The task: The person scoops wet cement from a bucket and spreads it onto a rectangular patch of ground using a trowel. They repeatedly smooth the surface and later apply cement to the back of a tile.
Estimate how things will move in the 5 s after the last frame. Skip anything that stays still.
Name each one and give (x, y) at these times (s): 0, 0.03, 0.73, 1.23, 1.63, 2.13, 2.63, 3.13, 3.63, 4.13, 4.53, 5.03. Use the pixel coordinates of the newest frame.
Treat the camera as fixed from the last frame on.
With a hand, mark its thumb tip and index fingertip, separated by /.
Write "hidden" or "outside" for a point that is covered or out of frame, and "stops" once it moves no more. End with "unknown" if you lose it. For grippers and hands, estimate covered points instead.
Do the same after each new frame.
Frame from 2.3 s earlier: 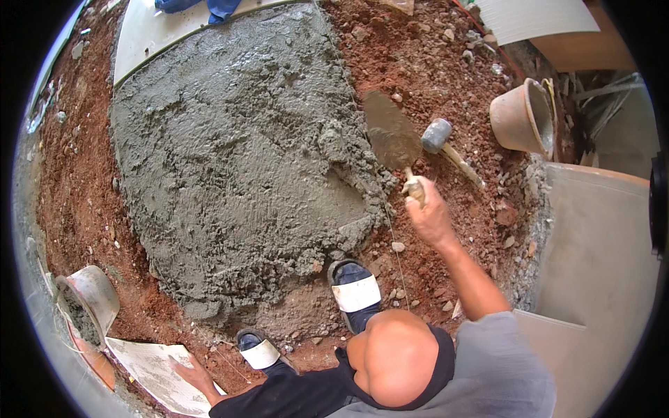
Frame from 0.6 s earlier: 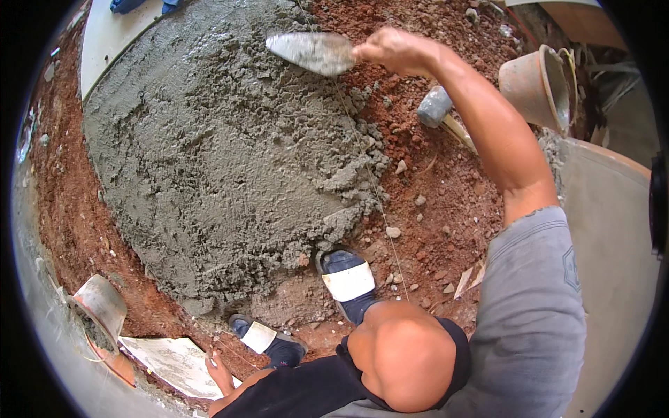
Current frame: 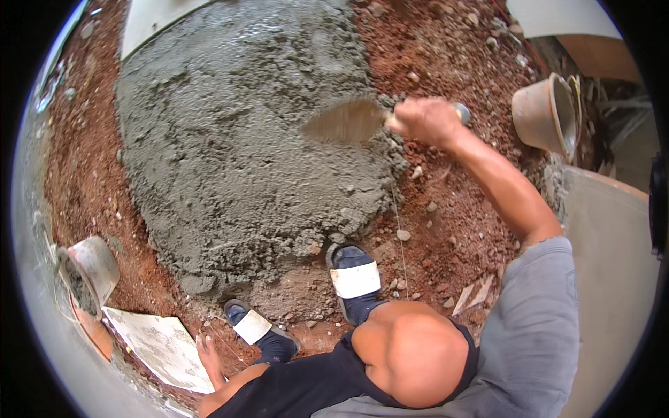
metal trowel with wooden handle: (355, 121) (352, 99) (190, 187) (71, 277) (88, 286) (82, 279) (95, 219) (235, 111) (220, 126) (192, 111) (223, 189) (232, 155)
left hand: (207, 339)/(200, 335) (208, 339)/(200, 335) (178, 311)/(170, 311) (159, 271)/(150, 276) (162, 269)/(150, 275) (162, 270)/(149, 277) (160, 273)/(147, 279) stops
right hand: (394, 135)/(414, 133) (388, 112)/(408, 112) (231, 211)/(241, 181) (66, 272)/(66, 253) (84, 282)/(88, 268) (79, 277)/(82, 261) (93, 232)/(107, 202) (276, 156)/(277, 130) (239, 115)/(263, 96) (206, 107)/(235, 101) (248, 208)/(271, 201) (266, 168)/(289, 168)

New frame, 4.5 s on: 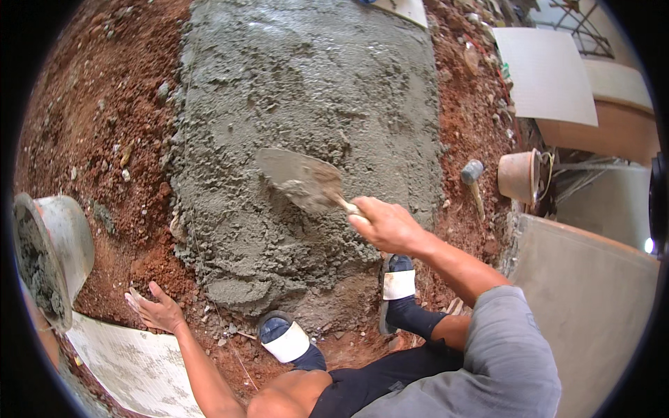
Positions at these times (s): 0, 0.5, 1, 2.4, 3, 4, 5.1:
metal trowel with wooden handle: (311, 185) (327, 154) (359, 138) hidden hidden (76, 197) (408, 134)
left hand: (150, 284)/(128, 288) (148, 281)/(127, 284) (147, 282)/(127, 285) (164, 272)/(140, 278) (165, 273)/(142, 278) (160, 275)/(136, 277) (266, 381)/(246, 385)
right hand: (353, 210)/(365, 208) (370, 176)/(382, 182) (387, 166)/(394, 169) unknown

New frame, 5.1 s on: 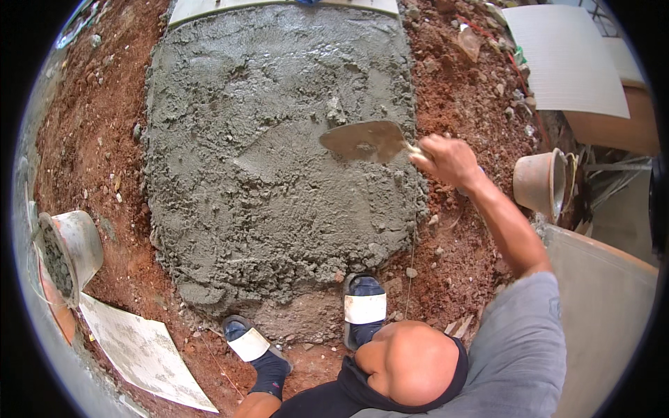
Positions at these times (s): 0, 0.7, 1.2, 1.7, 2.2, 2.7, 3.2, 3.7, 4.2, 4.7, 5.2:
metal trowel with wooden handle: (374, 141) (367, 168) (377, 212) (318, 242) (40, 232) (64, 247) (62, 251) (62, 263) (252, 261) (245, 260) (313, 259)
left hand: (240, 376)/(223, 376) (236, 375)/(221, 374) (207, 353)/(192, 349) (169, 314)/(157, 310) (154, 273)/(137, 274) (155, 274)/(137, 276) (155, 275)/(138, 276) (152, 277)/(135, 277) (150, 276)/(133, 276) stops
right hand: (410, 152)/(427, 151) (402, 168)/(413, 166) (411, 224)/(416, 228) (354, 281)/(369, 275) (45, 229)/(48, 209) (59, 247)/(65, 225) (57, 249)/(65, 229) (64, 266)/(75, 235) (297, 308)/(290, 291) (263, 308)/(269, 286) (333, 300)/(341, 283)

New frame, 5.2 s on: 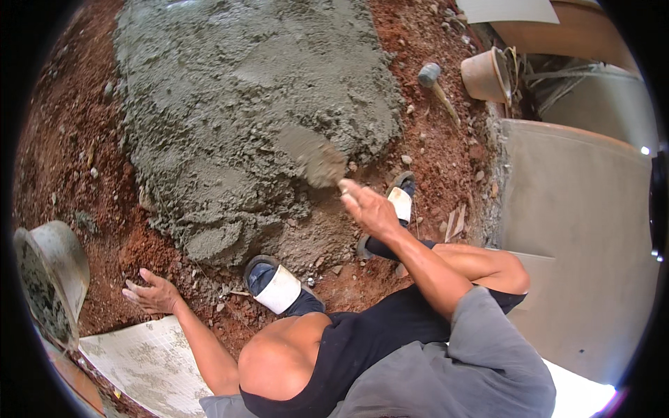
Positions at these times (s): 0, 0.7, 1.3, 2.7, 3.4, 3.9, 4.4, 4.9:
metal trowel with wooden handle: (319, 162) (384, 135) (391, 130) (251, 239) hidden hidden (145, 161) (213, 181)
left hand: (141, 269)/(124, 280) (139, 270)/(123, 281) (139, 271)/(122, 281) (146, 267)/(130, 277) (151, 257)/(134, 270) stops
right hand: (353, 194)/(353, 179) (391, 164)/(393, 163) (404, 155)/(401, 161) (291, 236)/(300, 222) unknown

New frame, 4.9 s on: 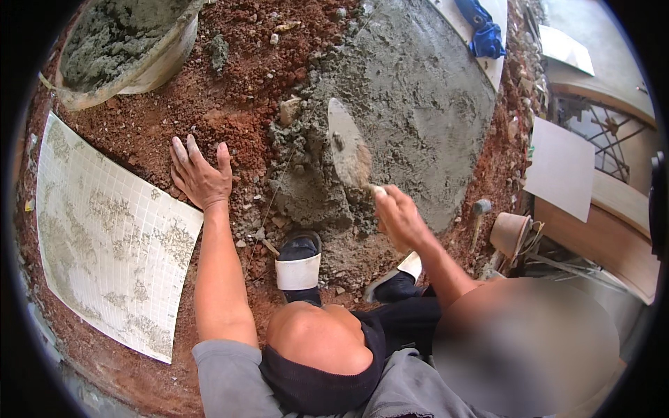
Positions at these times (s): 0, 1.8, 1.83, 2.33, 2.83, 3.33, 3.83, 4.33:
metal trowel with wooden handle: (351, 155) (382, 154) (394, 163) (414, 137) (425, 114) (437, 106) (468, 154) (463, 172)
right hand: (376, 198)/(374, 200) (379, 194)/(384, 193) (390, 197)/(393, 196) (415, 165)/(415, 167) (431, 141)/(431, 146) (440, 129)/(431, 134) (463, 167)/(454, 173) (456, 195)/(452, 200)

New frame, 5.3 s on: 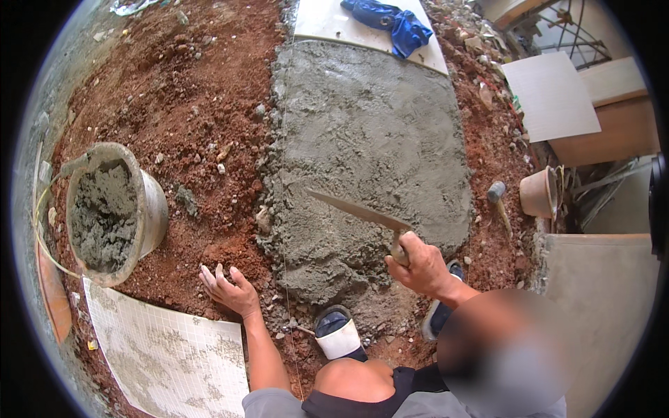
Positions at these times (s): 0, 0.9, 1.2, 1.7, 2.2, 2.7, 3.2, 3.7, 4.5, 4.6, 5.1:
metal trowel with wooden handle: (371, 215) (283, 169) (104, 194) (138, 199) (138, 199) (138, 199) (138, 199) (138, 199) (138, 199) (138, 199) hidden
blue cloth: (391, 23) (391, 23) (391, 23) (391, 23) (391, 23) (391, 23) (379, 12) (350, 21) (386, 32) (387, 35) (404, 49)
left hand: (230, 270)/(216, 266) (257, 151)/(228, 147) (244, 156)/(222, 148) (240, 160)/(218, 152) (220, 163)/(199, 164) (208, 176)/(189, 175) (218, 172)/(195, 174) (221, 169)/(197, 169) (209, 174)/(190, 173) (208, 175)/(189, 173) (198, 181)/(180, 177)
right hand: (389, 260)/(398, 248) (343, 223)/(324, 191) (136, 226)/(142, 220) (331, 205)/(334, 195) (453, 88)/(452, 87) (439, 41)/(438, 41) (337, 11)/(334, 11) (296, 37)/(298, 37) (384, 54)/(389, 53) (388, 55)/(393, 54) (426, 72)/(430, 68)

